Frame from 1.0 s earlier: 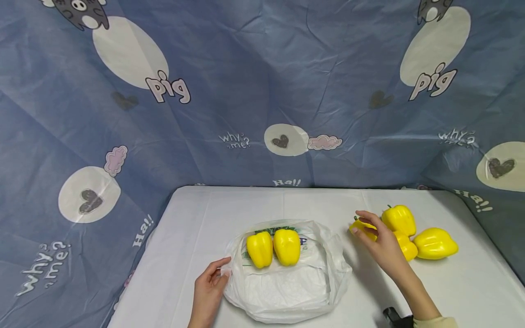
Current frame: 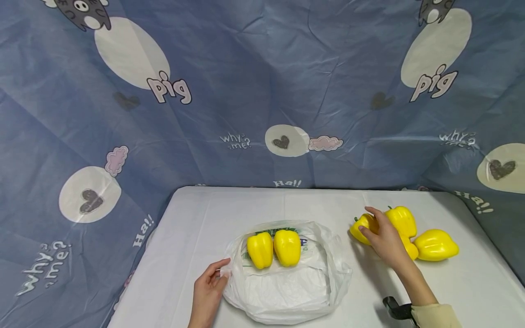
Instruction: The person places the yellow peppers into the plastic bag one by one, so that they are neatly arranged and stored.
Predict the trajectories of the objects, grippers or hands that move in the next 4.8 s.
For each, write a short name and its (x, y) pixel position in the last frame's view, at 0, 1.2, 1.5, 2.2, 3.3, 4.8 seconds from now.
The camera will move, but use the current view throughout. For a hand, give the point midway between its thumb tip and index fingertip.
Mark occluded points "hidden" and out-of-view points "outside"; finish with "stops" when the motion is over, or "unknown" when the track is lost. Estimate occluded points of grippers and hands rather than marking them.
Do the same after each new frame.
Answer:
yellow bell pepper: (363, 229) (356, 230) (356, 230) (354, 236) (353, 230) (318, 235)
right hand: (358, 217) (352, 225) (351, 223) (349, 230) (350, 223) (312, 228)

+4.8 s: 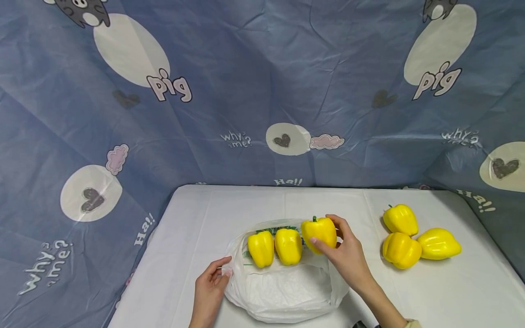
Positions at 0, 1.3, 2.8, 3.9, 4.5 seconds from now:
yellow bell pepper: (319, 234) (316, 241) (310, 244) stops
right hand: (313, 227) (309, 235) (307, 239) (313, 242) (324, 247)

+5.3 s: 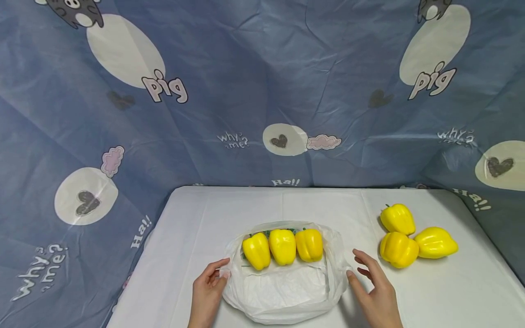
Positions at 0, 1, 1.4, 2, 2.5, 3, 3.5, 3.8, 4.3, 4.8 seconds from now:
yellow bell pepper: (399, 250) (399, 250) (399, 250) (396, 248) (394, 246) (392, 245) (391, 245) (390, 246) (387, 249) (384, 248)
right hand: (345, 260) (393, 261) (398, 255) (403, 244) (398, 238) (393, 237) (394, 237) (394, 239) (391, 243) (389, 242)

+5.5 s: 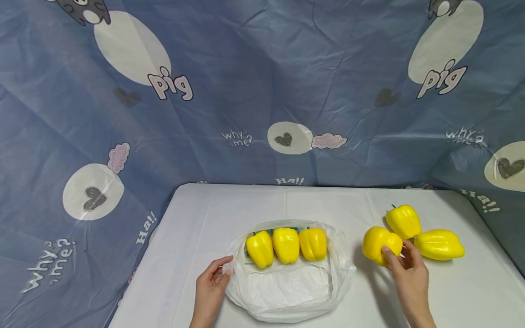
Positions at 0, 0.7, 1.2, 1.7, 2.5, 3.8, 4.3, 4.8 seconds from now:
yellow bell pepper: (382, 246) (373, 246) (361, 249) (351, 251) (333, 259) (305, 271) (295, 277) (287, 281)
right hand: (386, 242) (375, 241) (364, 245) (353, 246) (332, 252) (302, 263) (292, 269) (283, 273)

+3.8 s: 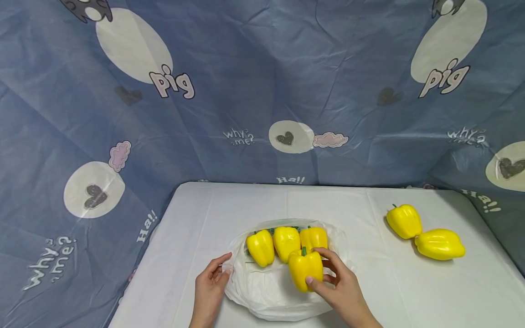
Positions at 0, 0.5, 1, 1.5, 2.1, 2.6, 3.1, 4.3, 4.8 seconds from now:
yellow bell pepper: (306, 270) (296, 276) (288, 280) (279, 282) (272, 284) (268, 285) stops
right hand: (303, 262) (293, 268) (284, 272) (275, 275) (268, 276) (264, 277) (261, 277) (266, 276) (272, 274)

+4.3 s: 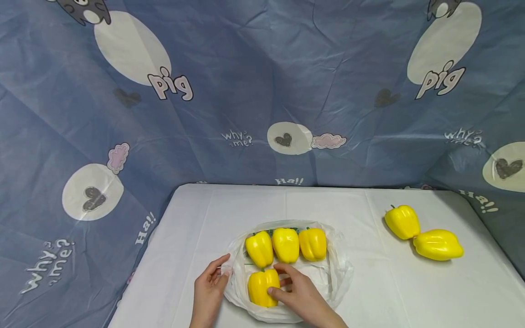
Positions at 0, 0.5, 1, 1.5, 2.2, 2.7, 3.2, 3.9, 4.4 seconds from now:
right hand: (265, 278) (271, 276) (281, 275) (294, 274) (316, 266) (338, 260) (355, 259) (387, 259) (410, 261)

